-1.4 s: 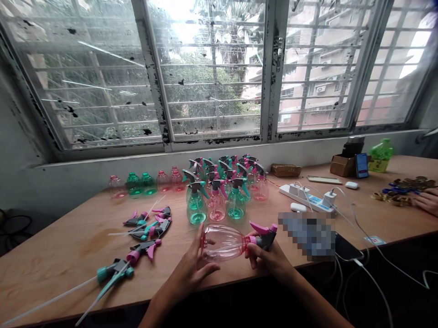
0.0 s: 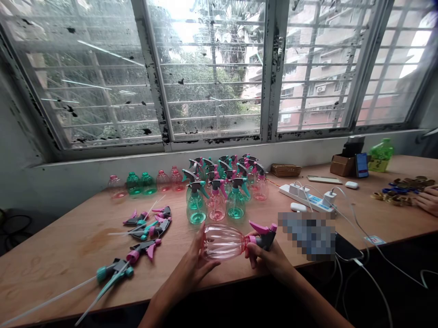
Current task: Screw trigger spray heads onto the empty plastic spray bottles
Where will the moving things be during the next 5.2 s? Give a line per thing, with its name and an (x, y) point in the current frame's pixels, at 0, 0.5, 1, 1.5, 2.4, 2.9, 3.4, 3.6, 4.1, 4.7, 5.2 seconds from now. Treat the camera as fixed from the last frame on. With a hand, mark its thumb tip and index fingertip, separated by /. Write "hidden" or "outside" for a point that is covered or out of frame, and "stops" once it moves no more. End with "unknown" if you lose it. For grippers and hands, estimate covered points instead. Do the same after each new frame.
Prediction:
right hand: (248, 243)/(248, 245) (248, 242)/(248, 245) (249, 241)/(247, 242) (247, 242)/(247, 245) (248, 242)/(246, 240) (249, 242)/(246, 241) (248, 241)/(246, 240) (248, 242)/(246, 241) (247, 242)/(247, 247) (248, 242)/(247, 244) (248, 243)/(246, 236)

